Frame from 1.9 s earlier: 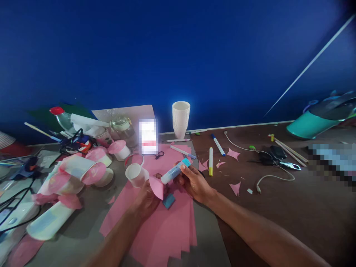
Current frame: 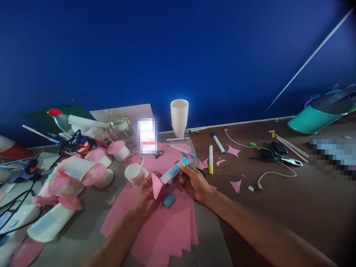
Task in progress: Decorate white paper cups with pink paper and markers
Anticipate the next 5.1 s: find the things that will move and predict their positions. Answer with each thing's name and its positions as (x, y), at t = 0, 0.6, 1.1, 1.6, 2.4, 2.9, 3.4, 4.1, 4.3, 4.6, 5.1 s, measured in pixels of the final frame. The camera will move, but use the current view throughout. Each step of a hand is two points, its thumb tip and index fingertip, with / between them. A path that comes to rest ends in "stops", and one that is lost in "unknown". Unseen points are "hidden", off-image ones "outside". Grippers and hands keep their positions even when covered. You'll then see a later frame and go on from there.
glue stick with blue base: (175, 171) (177, 172) (177, 171) (186, 159) (178, 182) (173, 185) (180, 182) (171, 187) stops
pink paper circle: (157, 185) (159, 186) (158, 187) (161, 182) (162, 180) (161, 181) (160, 178) (160, 177) (159, 176) (160, 178) hidden
left hand: (164, 182)/(160, 182) (167, 184)/(160, 185) (169, 186)/(161, 187) (161, 173)/(159, 178) (160, 172)/(163, 180) (160, 172)/(164, 171) (157, 171)/(157, 178) (157, 171)/(161, 169) (153, 169)/(163, 171) (147, 165)/(161, 166) unknown
right hand: (179, 163)/(179, 170) (178, 162)/(180, 173) (176, 167)/(179, 180) (184, 157)/(186, 163) (174, 185)/(169, 173) (170, 188)/(163, 176) (175, 185)/(170, 173) (168, 189)/(161, 180) (168, 187)/(164, 178) stops

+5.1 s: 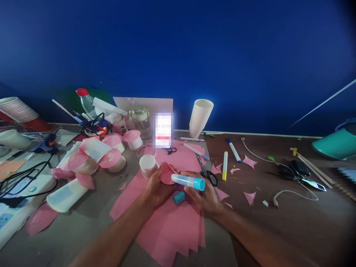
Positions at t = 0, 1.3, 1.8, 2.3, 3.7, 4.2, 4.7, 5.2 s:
glue stick with blue base: (188, 182) (182, 187) (182, 185) (185, 186) (188, 177) (192, 175) (186, 185) (188, 181)
right hand: (185, 186)/(179, 173) (178, 191)/(173, 179) (179, 188)/(174, 180) (181, 187)/(177, 179) (184, 179)/(180, 170) (189, 178)/(185, 168) (182, 186)/(177, 176) (184, 182)/(180, 173)

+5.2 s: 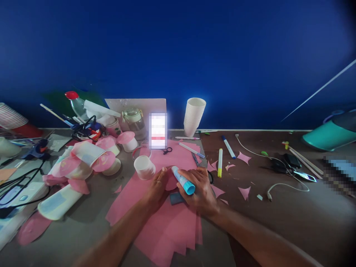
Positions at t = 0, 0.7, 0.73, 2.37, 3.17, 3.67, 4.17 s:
glue stick with blue base: (183, 180) (191, 174) (189, 176) (188, 165) (198, 175) stops
pink paper circle: (171, 180) (170, 176) (170, 176) (169, 174) (162, 178) stops
left hand: (169, 165)/(176, 167) (166, 163)/(174, 166) (166, 164)/(174, 166) (166, 164)/(167, 168) (167, 173)/(166, 164) (169, 175)/(166, 165) (162, 175)/(163, 164)
right hand: (179, 181)/(176, 173) (187, 174)/(184, 167) (185, 176)/(182, 168) (198, 167)/(185, 157) (193, 183)/(193, 178) (194, 181)/(193, 170) (195, 182)/(192, 172)

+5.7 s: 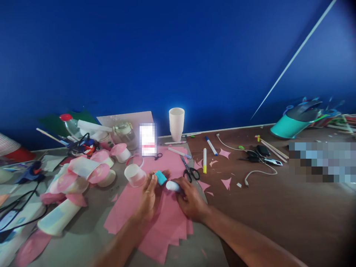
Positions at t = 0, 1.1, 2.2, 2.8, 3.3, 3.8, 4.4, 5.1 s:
glue stick with blue base: (175, 187) (175, 181) (168, 183) (167, 183) (168, 182) (168, 183) (172, 185) (171, 185)
blue glue stick cap: (161, 178) (164, 189) (159, 186) (157, 185) (158, 186) (158, 187) stops
left hand: (158, 174)/(162, 174) (178, 190)/(176, 183) (169, 182)/(166, 185) (170, 183)/(166, 185) (168, 182)/(166, 183) (169, 185)/(167, 184) (171, 186)/(167, 186) (172, 186)/(167, 186)
right hand: (180, 195)/(168, 184) (172, 191)/(169, 175) (174, 197)/(170, 179) (177, 196)/(171, 181) (177, 193)/(171, 182) (174, 193)/(171, 189) (177, 192)/(177, 190) (177, 195)/(172, 184)

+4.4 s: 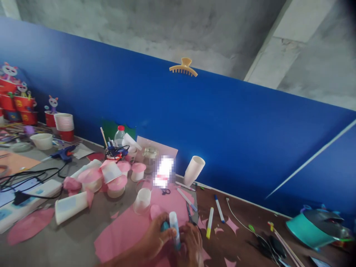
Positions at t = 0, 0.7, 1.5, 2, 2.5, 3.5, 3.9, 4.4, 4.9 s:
glue stick with blue base: (175, 229) (175, 229) (175, 232) (175, 232) (174, 231) (178, 241) (180, 247) (179, 238) (173, 238)
blue glue stick cap: (165, 226) (166, 226) (166, 229) (167, 228) (166, 227) (169, 240) (171, 244) (170, 238) (168, 218)
left hand: (180, 229)/(171, 228) (180, 229)/(171, 228) (181, 232)/(171, 231) (182, 236)/(172, 232) (181, 231)/(172, 231) (177, 245)/(180, 240) (177, 249)/(182, 242) (181, 247)/(180, 238) (171, 211)/(171, 207)
right hand: (175, 242)/(175, 239) (174, 246)/(174, 229) (174, 245)/(176, 235) (176, 244)/(177, 233) (175, 246)/(176, 232) (178, 245)/(174, 231) (179, 248)/(173, 231) (178, 244)/(175, 230) (170, 246)/(170, 246)

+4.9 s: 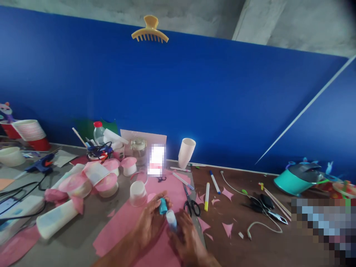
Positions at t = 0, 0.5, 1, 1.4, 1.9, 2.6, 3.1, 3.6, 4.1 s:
glue stick with blue base: (172, 221) (172, 215) (173, 219) (176, 225) (183, 204) (182, 201) (180, 202) (180, 205) (186, 212)
blue glue stick cap: (163, 206) (167, 204) (171, 214) (175, 221) (180, 193) (175, 194) (173, 195) (173, 197) hidden
pink paper circle: (152, 199) (152, 199) (152, 199) (152, 199) hidden hidden hidden (154, 192) (161, 199)
left hand: (165, 199)/(165, 194) (168, 206)/(170, 199) (169, 223)/(172, 206) (174, 232)/(175, 210) (157, 205)/(163, 196) (154, 215)/(160, 209) (152, 204)/(158, 210) (149, 186)/(151, 191) (158, 194)/(156, 201)
right hand: (170, 229)/(170, 228) (173, 225)/(171, 225) (175, 227)/(170, 216) (179, 229)/(173, 215) (183, 210)/(181, 210) (187, 205)/(187, 198) (186, 205)/(186, 199) (182, 215)/(181, 202) (157, 206)/(161, 188)

